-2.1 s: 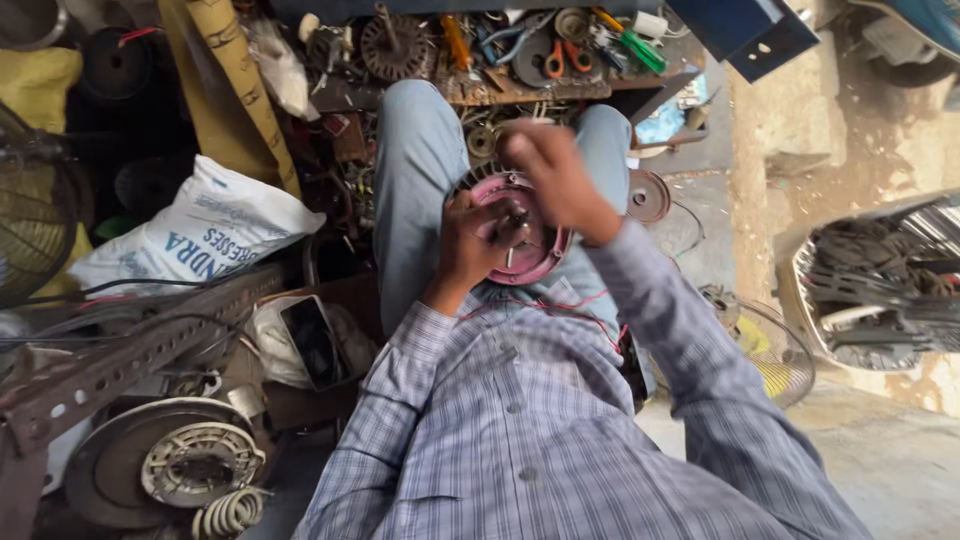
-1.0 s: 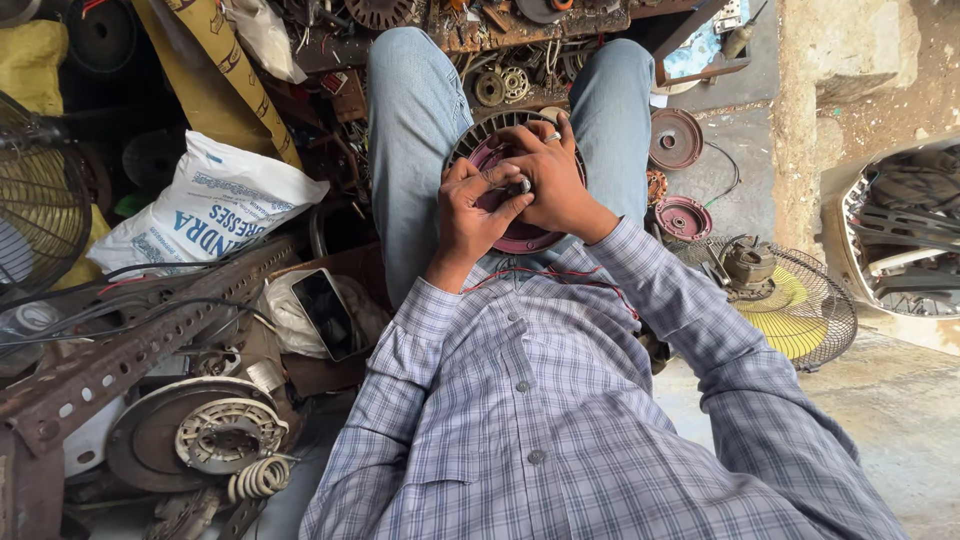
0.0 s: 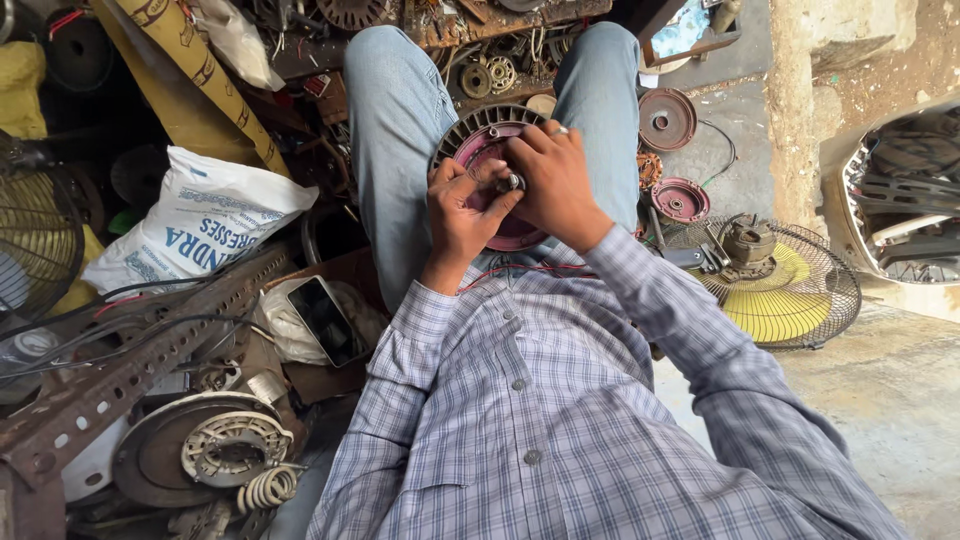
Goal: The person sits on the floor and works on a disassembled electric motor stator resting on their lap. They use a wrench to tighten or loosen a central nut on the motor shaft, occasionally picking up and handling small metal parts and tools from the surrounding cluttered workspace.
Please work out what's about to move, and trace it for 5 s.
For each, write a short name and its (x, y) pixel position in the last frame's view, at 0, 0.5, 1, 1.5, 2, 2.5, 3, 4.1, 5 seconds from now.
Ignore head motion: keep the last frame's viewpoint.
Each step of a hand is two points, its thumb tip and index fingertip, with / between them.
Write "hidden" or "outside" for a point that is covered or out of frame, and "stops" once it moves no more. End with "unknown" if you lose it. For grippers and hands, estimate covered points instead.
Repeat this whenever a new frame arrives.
pink and black motor assembly: (502, 179) (498, 182) (499, 178) (491, 179) (492, 176) (497, 181) (496, 180) (514, 173) (550, 151)
blue-handled pliers: outside outside outside outside outside outside outside outside (492, 93)
left hand: (520, 194)/(502, 161) (515, 195)/(495, 164) (511, 195)/(489, 164) (510, 196)/(488, 165) (506, 184)/(503, 161) (512, 177)/(502, 165) (506, 191)/(502, 181) outside (475, 64)/(465, 51)
right hand: (503, 186)/(511, 163) (517, 201)/(502, 163) (506, 246)/(516, 222) (484, 182)/(491, 155) (520, 207)/(512, 164) (514, 187)/(508, 159) (503, 214)/(523, 177) (530, 194)/(546, 178) (607, 105)/(596, 57)

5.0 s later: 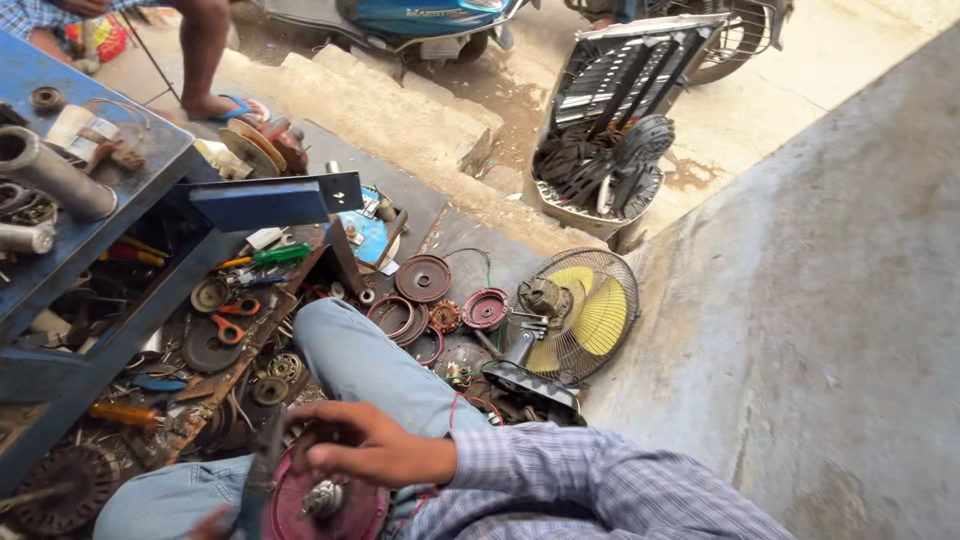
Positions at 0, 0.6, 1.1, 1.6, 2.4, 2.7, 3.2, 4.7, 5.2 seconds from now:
pink and black motor assembly: (324, 495) (310, 482) (321, 488) (322, 490) (334, 491) (336, 491) (338, 488) (357, 472) (350, 477)
blue-handled pliers: (261, 472) outside outside outside outside outside (329, 529) (352, 514) (347, 527)
left hand: (226, 475)/(212, 472) (268, 519)/(240, 521) outside outside outside/(303, 530) outside outside outside/(340, 537) outside/(340, 537)
right hand: (317, 457)/(288, 426) outside (393, 414)/(382, 398) (369, 472)/(344, 445) (377, 461)/(343, 465) (375, 468)/(345, 466) (373, 471)/(350, 464) (379, 469)/(385, 450) (370, 485)/(382, 466)

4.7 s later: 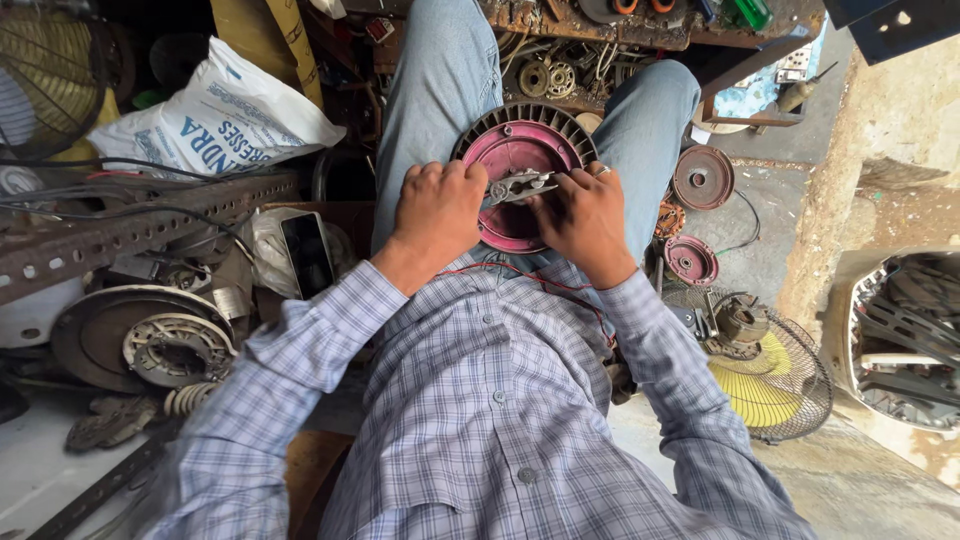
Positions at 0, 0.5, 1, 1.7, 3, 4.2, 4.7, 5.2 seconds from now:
pink and black motor assembly: (523, 179) (516, 174) (517, 166) (515, 161) (527, 168) stops
blue-handled pliers: (499, 191) (494, 192) (496, 187) (493, 166) (516, 178) (511, 182) (519, 183) (508, 207)
left hand: (461, 197)/(466, 190) (463, 196)/(465, 190) (466, 197)/(468, 187) (470, 144)/(467, 145) (472, 171)/(493, 149) (482, 162)/(479, 166) (485, 168)/(480, 170) (478, 175)/(464, 188)
right hand: (533, 201)/(553, 198) (514, 198)/(535, 202) (516, 198)/(537, 198) (540, 202)/(500, 161) (514, 221)/(534, 142) (538, 202)/(552, 178) (548, 241)/(529, 172) (522, 214)/(528, 179)

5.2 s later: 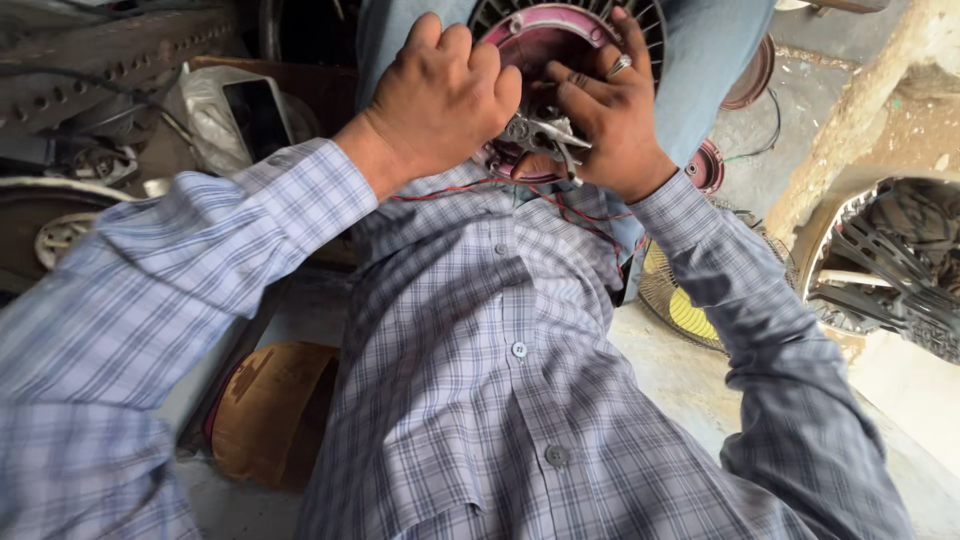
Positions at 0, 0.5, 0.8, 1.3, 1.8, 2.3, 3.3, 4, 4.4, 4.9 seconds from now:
pink and black motor assembly: (558, 78) (562, 56) (559, 46) (527, 51) (542, 49) (535, 58) (582, 101) (607, 135) (601, 114) (586, 49)
blue-handled pliers: (521, 129) (517, 85) (527, 69) (516, 55) (510, 46) (549, 65) (577, 84) (633, 98) (619, 65) outside
left hand: (483, 78)/(462, 97) (474, 67)/(476, 60) (480, 36)/(488, 27) (471, 27)/(470, 23) (453, 13)/outside (496, 13)/(480, 26) (570, 28)/(545, 25) (629, 55)/(613, 22) (631, 8)/outside outside
right hand: (535, 137)/(548, 85) (502, 91)/(583, 36) (506, 120)/(557, 37) (517, 110)/(536, 62) (518, 90)/(543, 32) (540, 111)/(536, 79) (644, 92)/(592, 40) (656, 83)/(623, 69) (643, 77)/(625, 65) (639, 61)/(625, 33)

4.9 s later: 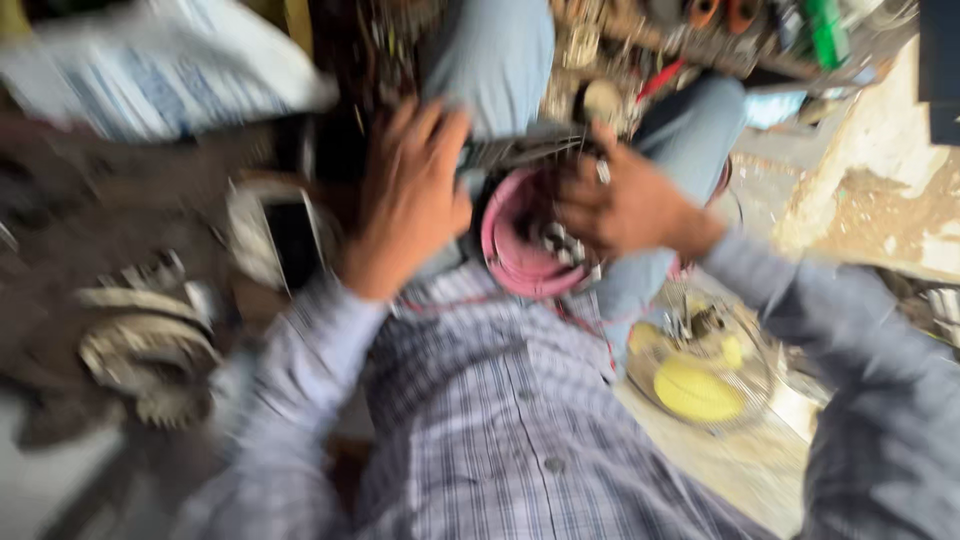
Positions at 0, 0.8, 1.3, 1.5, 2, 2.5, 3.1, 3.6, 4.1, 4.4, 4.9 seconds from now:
pink and black motor assembly: (543, 218) (558, 204) (553, 202) (547, 207) (534, 198) (535, 197) (527, 224) (535, 226) (528, 220) (531, 221) (571, 238)
blue-handled pliers: (487, 153) outside outside outside outside stops
left hand: (455, 181)/(458, 127) (591, 7)/outside outside outside (475, 153)/(473, 116) (473, 112)/(471, 73) (541, 145)/(556, 115) (540, 153)/(556, 121) (515, 143)/(533, 116) (514, 148)/(527, 119) (542, 170)/(546, 149)
right hand: (584, 228)/(572, 209) (550, 238)/(552, 197) (532, 240)/(543, 196) (526, 235)/(538, 194) (501, 227)/(528, 214) (536, 256)/(543, 224) (576, 202)/(598, 182) (582, 204)/(600, 181) (581, 201)/(603, 178) (583, 195)/(610, 172) (563, 285)/(572, 250)

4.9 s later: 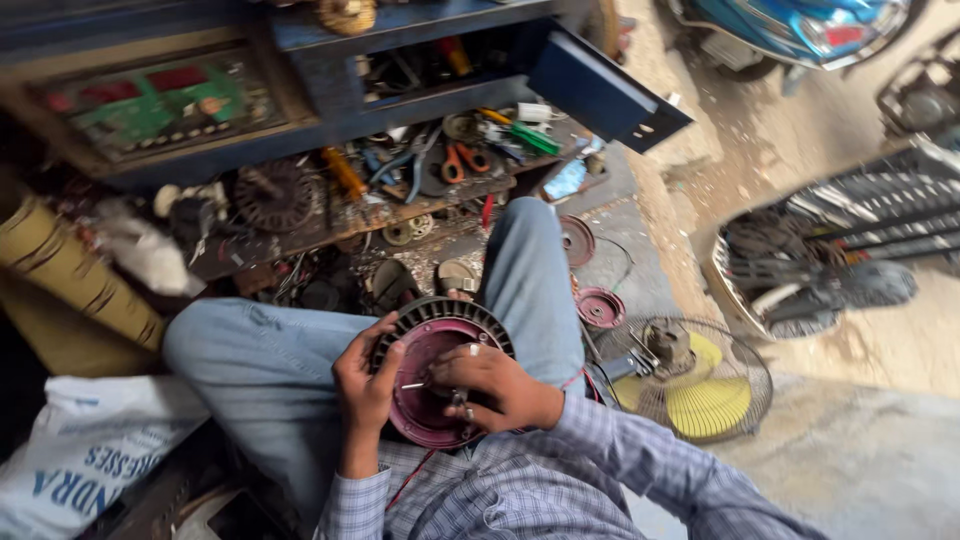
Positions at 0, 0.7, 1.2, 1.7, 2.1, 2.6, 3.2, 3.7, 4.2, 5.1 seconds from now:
pink and black motor assembly: (442, 375) (460, 362) (491, 342) (517, 322) (526, 314) (500, 339) (470, 354) (468, 359) (480, 358) (485, 367)
rolled yellow printed sheet: (67, 285) (67, 285) (70, 238) outside outside (80, 350) (136, 347) stops
left hand: (397, 343)/(393, 327) (424, 330)/(416, 313) (171, 270)/(113, 279) (22, 403)/(27, 405) outside (130, 320)/(98, 314) (412, 342)/(415, 329) (399, 361)/(395, 338) (412, 320)/(418, 315) (430, 334)/(420, 323)
right hand: (449, 415)/(437, 386) (552, 297)/(530, 292) (497, 285)/(487, 263) (519, 264)/(510, 242) (523, 257)/(516, 235) (508, 282)/(501, 267) (486, 311)/(483, 287) (503, 368)/(469, 343) (488, 357)/(449, 367) (509, 380)/(468, 372)

